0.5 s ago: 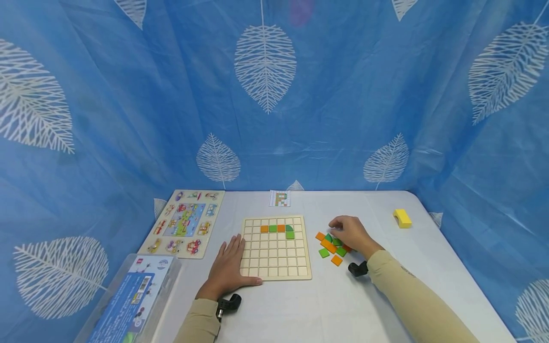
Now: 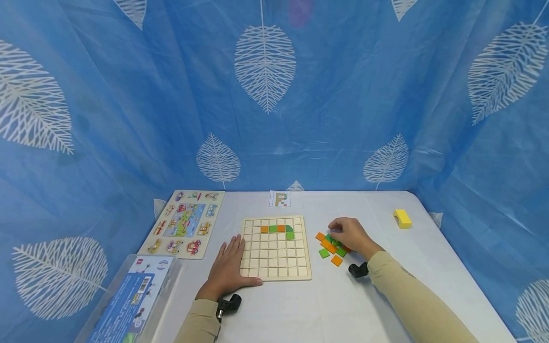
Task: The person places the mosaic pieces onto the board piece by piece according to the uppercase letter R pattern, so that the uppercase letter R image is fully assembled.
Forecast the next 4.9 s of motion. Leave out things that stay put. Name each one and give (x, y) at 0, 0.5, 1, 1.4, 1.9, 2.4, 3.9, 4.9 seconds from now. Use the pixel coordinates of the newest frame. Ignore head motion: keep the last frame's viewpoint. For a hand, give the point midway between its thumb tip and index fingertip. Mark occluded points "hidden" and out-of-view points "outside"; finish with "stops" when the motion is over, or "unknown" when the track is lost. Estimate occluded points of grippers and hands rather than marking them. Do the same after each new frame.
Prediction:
dark green quarter-circle tile: (329, 238) (328, 237) (329, 236) (329, 237) (330, 238) (329, 238) (314, 236) (305, 238)
right hand: (331, 233) (330, 235) (330, 237) (329, 239) (330, 238) (330, 236) (318, 235) (309, 237)

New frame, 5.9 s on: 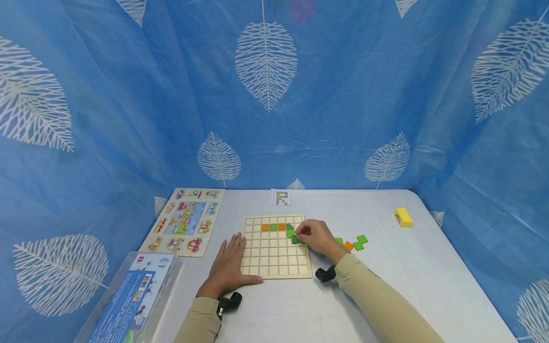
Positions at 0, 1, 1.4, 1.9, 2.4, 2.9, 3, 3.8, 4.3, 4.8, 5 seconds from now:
right hand: (298, 237) (294, 241) (294, 240) (294, 241) (296, 239) (310, 227) (313, 226) (320, 227) (322, 228) (322, 232) (322, 233)

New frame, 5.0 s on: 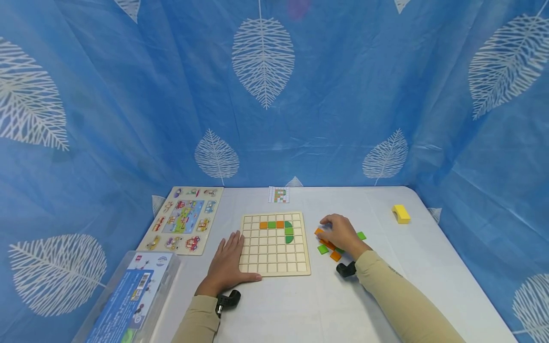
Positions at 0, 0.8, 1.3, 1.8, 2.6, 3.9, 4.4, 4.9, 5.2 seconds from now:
orange square tile: (318, 232) (319, 232) (319, 232) (318, 232) (314, 231) (298, 232) (291, 234) (284, 238) (283, 239)
right hand: (321, 230) (319, 233) (319, 233) (318, 233) (314, 232) (297, 234) (291, 235) (284, 240) (281, 242)

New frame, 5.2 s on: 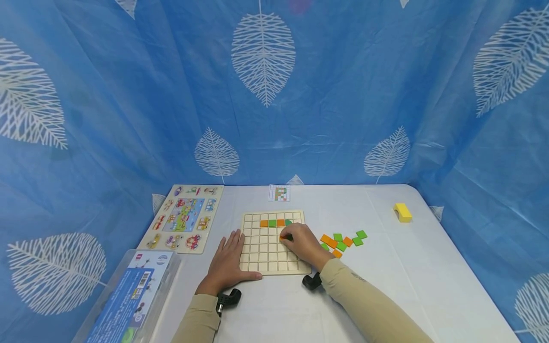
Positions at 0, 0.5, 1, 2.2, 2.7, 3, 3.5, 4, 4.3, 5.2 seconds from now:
right hand: (282, 241) (279, 242) (280, 241) (289, 234) (304, 232) (312, 232) (321, 234) (322, 237) (324, 240) (324, 246)

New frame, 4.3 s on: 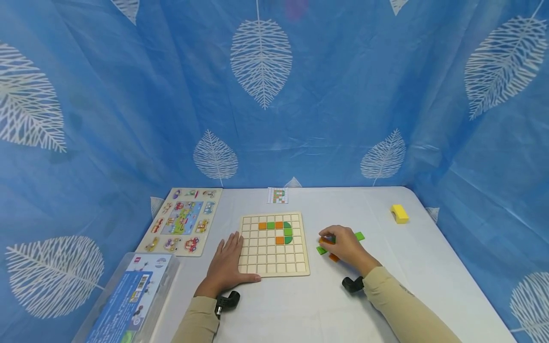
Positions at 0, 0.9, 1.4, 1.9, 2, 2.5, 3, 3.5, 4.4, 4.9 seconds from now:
light green square tile: (322, 250) (321, 250) (321, 250) (321, 249) (320, 249) (317, 247) (307, 246) (297, 246) (278, 241) (271, 242)
right hand: (322, 241) (322, 248) (324, 252) (322, 250) (322, 250) (318, 248) (307, 248) (297, 248) (278, 243) (272, 241)

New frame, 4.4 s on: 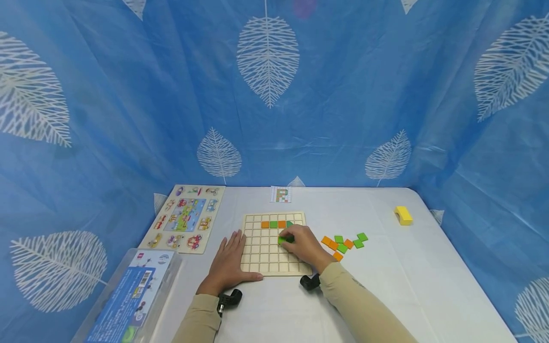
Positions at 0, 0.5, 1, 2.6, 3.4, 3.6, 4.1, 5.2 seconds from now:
right hand: (281, 242) (274, 240) (273, 241) (273, 240) (282, 236) (287, 236) (304, 233) (339, 234)

